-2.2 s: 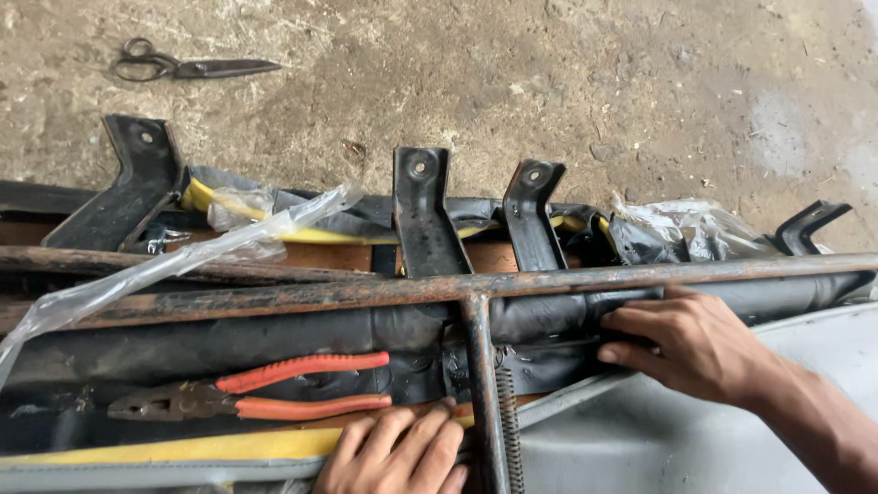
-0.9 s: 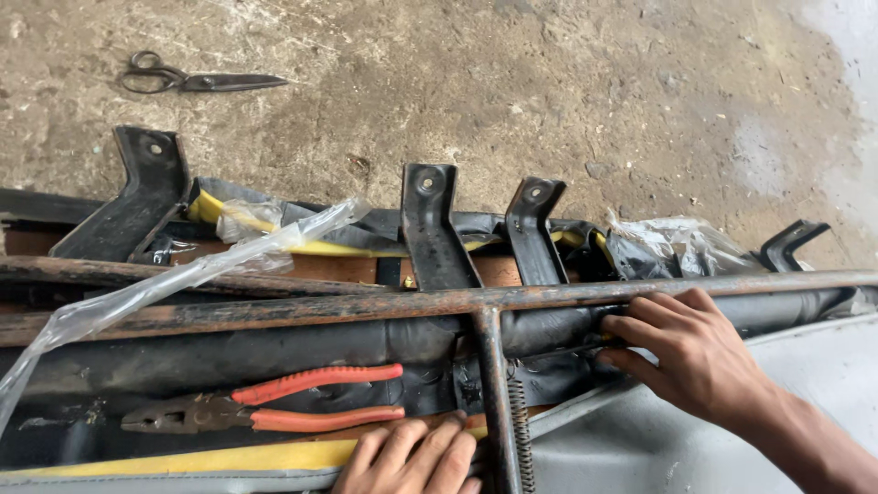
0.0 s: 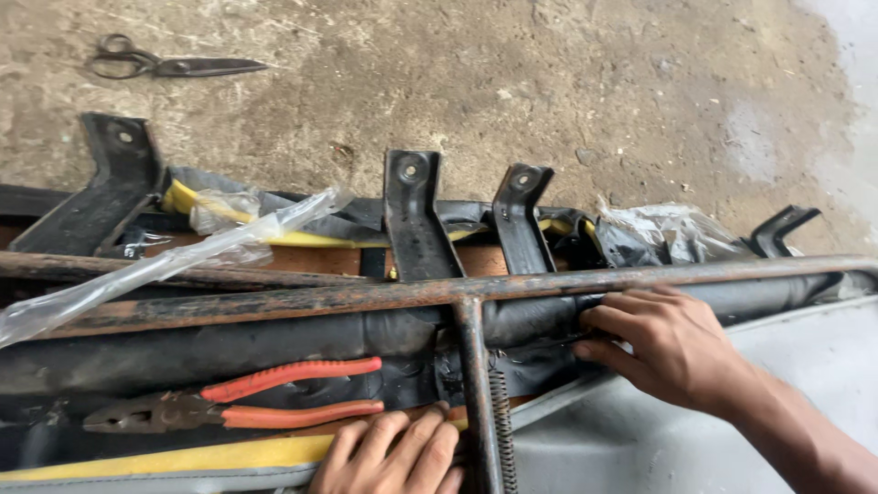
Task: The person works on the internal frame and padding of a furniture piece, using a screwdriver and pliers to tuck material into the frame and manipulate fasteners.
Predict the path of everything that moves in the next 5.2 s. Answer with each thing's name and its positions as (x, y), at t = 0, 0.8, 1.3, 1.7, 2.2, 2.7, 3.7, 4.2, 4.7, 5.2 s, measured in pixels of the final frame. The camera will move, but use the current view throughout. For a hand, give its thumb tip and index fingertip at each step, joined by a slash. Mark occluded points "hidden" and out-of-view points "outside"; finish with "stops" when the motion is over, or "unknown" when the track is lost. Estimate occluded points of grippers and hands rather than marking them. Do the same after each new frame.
black and yellow screwdriver: (587, 335) (572, 337) (565, 346) (580, 351) (568, 357) (556, 363) (559, 389) (550, 389) (541, 389) (548, 380)
gray vinyl seat cover with yellow trim: (597, 446) (592, 448) (593, 454) (595, 454) (600, 465) (599, 450) (585, 456) (576, 470) (589, 458) (591, 449)
left hand: (456, 465)/(445, 419) (456, 466)/(444, 420) (458, 462)/(441, 422) (460, 462)/(446, 425) (463, 455)/(447, 435) (470, 468)/(459, 438) (458, 463)/(443, 440) stops
right hand: (582, 352)/(590, 329) (563, 329)/(588, 321) (537, 348)/(587, 351) (549, 360)/(592, 356) (529, 377)/(558, 371) (554, 383)/(560, 351) (572, 413)/(532, 379) (576, 440)/(532, 385) (544, 412)/(513, 380) (545, 400)/(522, 385)

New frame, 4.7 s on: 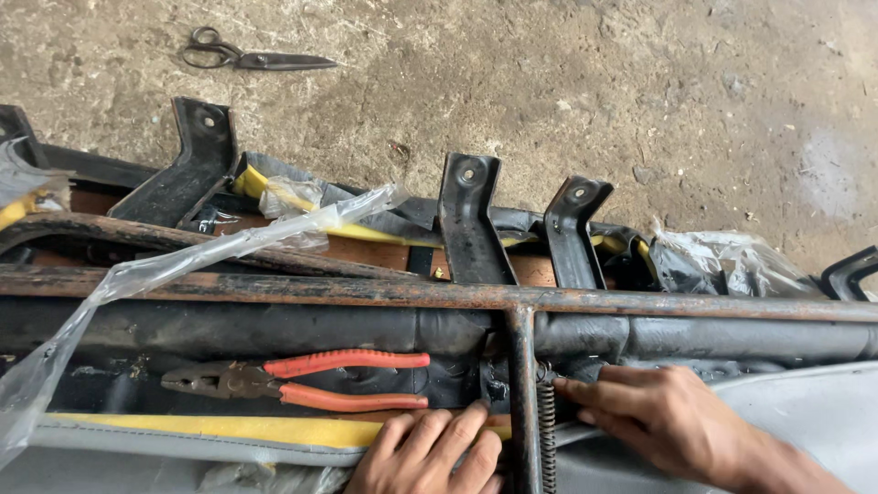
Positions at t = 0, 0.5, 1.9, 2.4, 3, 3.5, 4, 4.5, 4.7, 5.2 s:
black and yellow screwdriver: (587, 398) (594, 391) (602, 372) (602, 386) (582, 385) (593, 412) (665, 383) (708, 375) (709, 364) (709, 329)
left hand: (497, 471)/(487, 432) (499, 473)/(484, 433) (503, 473)/(493, 439) (501, 474)/(489, 434) (501, 478)/(484, 437) (460, 433)/(466, 412) (467, 414)/(472, 402) (481, 412)/(493, 387) (477, 407)/(491, 384) (481, 404)/(490, 385)
right hand: (590, 420)/(559, 386) (589, 409)/(565, 393) (602, 395)/(603, 361) (590, 400)/(596, 386) (595, 375)/(593, 370) (599, 443)/(591, 389) (683, 400)/(671, 370) (696, 392)/(710, 377) (708, 380)/(714, 356) (720, 311)/(770, 292)

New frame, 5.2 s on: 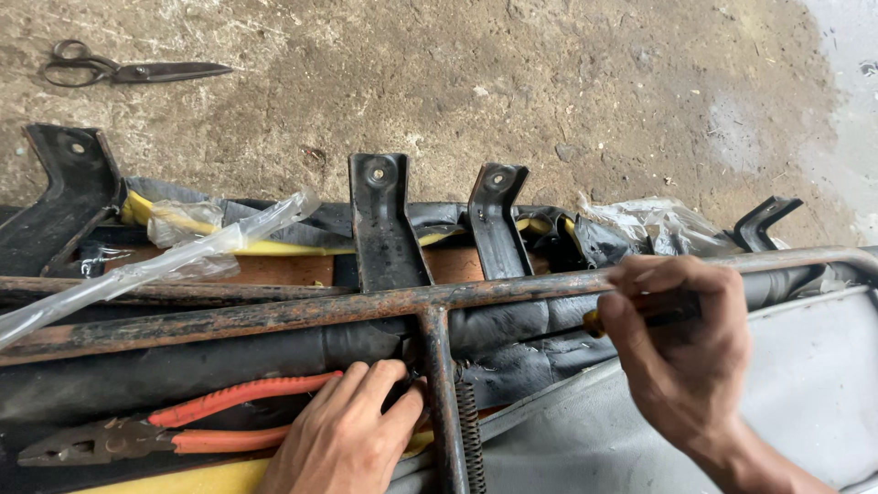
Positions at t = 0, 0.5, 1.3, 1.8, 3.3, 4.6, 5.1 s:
black and yellow screwdriver: (604, 320) (578, 307) (582, 269) (612, 279) (620, 306) (596, 309) (585, 319)
right hand: (612, 300)/(654, 276) (566, 277)/(591, 275) (585, 194)/(600, 185) (634, 202)/(646, 194) (629, 283)/(644, 288) (584, 310)/(597, 298) (578, 288)/(607, 295)

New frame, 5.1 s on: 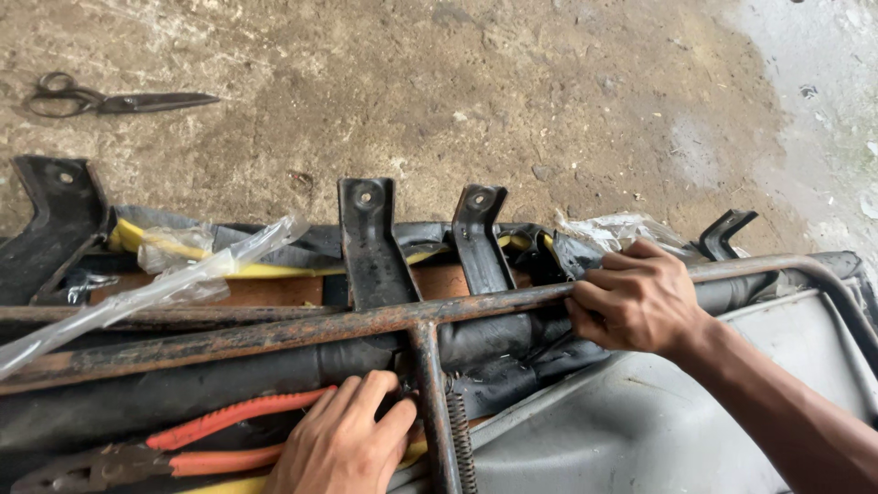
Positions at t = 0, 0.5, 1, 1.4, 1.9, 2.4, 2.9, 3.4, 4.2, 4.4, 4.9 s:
black and yellow screwdriver: (579, 329) (591, 314) (561, 350) (577, 386) (581, 441) (576, 441) (617, 420) (555, 444) (537, 459) (526, 432) (527, 466)
gray vinyl seat cover with yellow trim: (562, 449) (562, 449) (562, 449) (562, 449) (562, 449) (562, 449) (569, 465) (571, 462) (571, 456) (573, 452) (584, 452)
left hand: (401, 434)/(407, 409) (398, 439)/(411, 413) (400, 438)/(409, 402) (398, 421)/(404, 408) (410, 404)/(401, 394) (499, 433)/(474, 381) (480, 427)/(477, 396) (510, 468)/(497, 400) (532, 492)/(512, 430) outside/(511, 416) (521, 458)/(517, 423)
right hand: (571, 299)/(599, 305) (562, 321)/(600, 320) (532, 356)/(570, 346) (556, 404)/(596, 397) (569, 454)/(582, 427) (561, 441)/(560, 413) (618, 443)/(607, 416) (574, 470)/(544, 420) (555, 476)/(532, 418) (539, 455)/(529, 405) (533, 493)/(521, 436)

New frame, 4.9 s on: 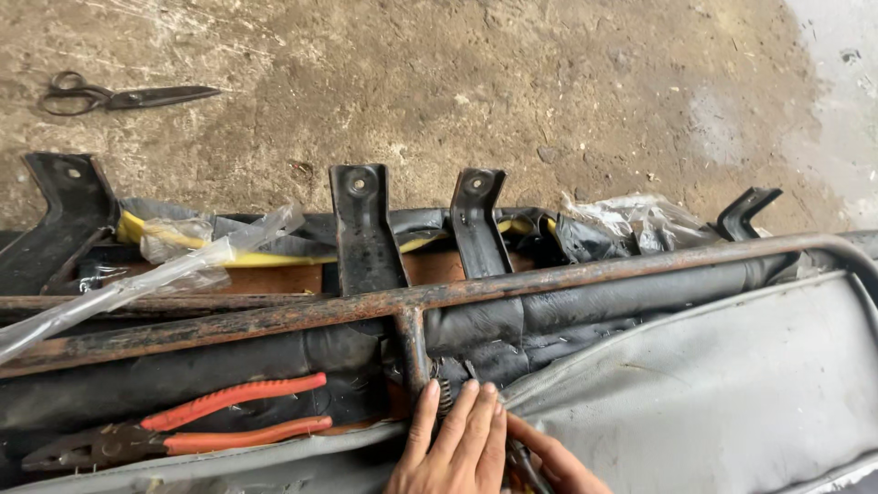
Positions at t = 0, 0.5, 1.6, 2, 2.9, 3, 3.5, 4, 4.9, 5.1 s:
black and yellow screwdriver: (516, 450) (505, 463) (498, 452) (514, 445) (527, 439) (538, 445) (526, 463) (529, 458) (493, 428) (490, 424)
gray vinyl seat cover with yellow trim: (565, 434) (561, 435) (562, 429) (561, 429) (560, 424) (560, 424) (558, 440) (543, 436) stops
left hand: (499, 441)/(495, 407) (489, 455)/(485, 418) (489, 464)/(480, 410) (493, 467)/(486, 412) (428, 464)/(430, 445) (380, 442)/(384, 406) (375, 474)/(367, 471) (345, 454)/(359, 432) (369, 429)/(373, 417) (369, 420)/(376, 401)
right hand: (521, 476)/(511, 421) (517, 472)/(496, 422) (490, 451)/(503, 410) (517, 459)/(507, 407) (540, 461)/(515, 419) (545, 468)/(525, 420) (532, 472)/(518, 442) (535, 472)/(528, 440) (496, 449)/(497, 401) (501, 444)/(488, 405)

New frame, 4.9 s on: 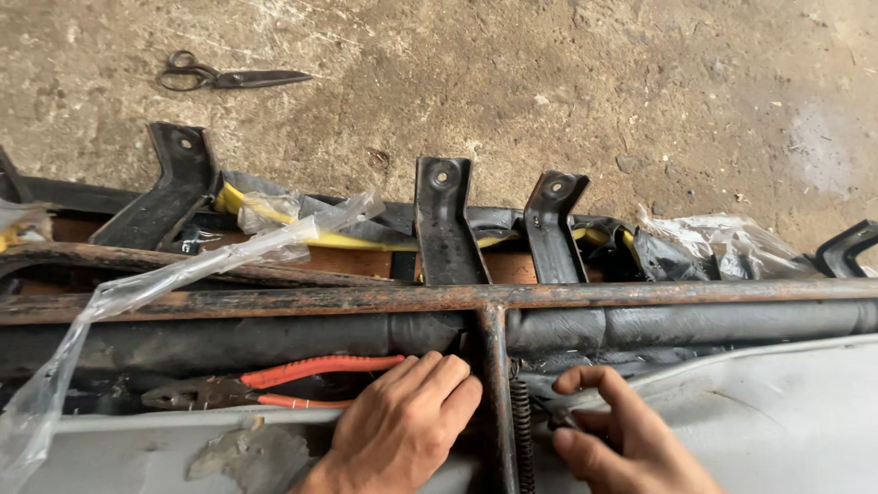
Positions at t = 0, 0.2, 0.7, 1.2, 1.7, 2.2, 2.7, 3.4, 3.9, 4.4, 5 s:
black and yellow screwdriver: (565, 423) (567, 416) (572, 422) (575, 439) (564, 402) (572, 365) (568, 403) (573, 391) (681, 376) (731, 370) (770, 411)
gray vinyl seat cover with yellow trim: (631, 431) (631, 431) (631, 431) (631, 431) (631, 431) (631, 431) (631, 431) (631, 431) (631, 431) (644, 436) (669, 474)
left hand: (459, 403)/(463, 392) (460, 394)/(467, 378) (459, 397)/(470, 376) (455, 390)/(469, 366) (455, 382)/(474, 364) (457, 366)/(474, 347) (468, 365)/(473, 352) (473, 349)/(471, 337) (559, 441)/(555, 387) (603, 444)/(601, 390) (607, 448)/(593, 419)
right hand: (568, 442)/(569, 397) (580, 437)/(565, 398) (555, 429)/(562, 398) (565, 442)/(582, 408) (553, 421)/(556, 394) (572, 386)/(578, 355) (560, 418)/(572, 404) (565, 415)/(592, 401) (686, 401)/(711, 391) (738, 384)/(750, 373) (777, 427)/(772, 396)

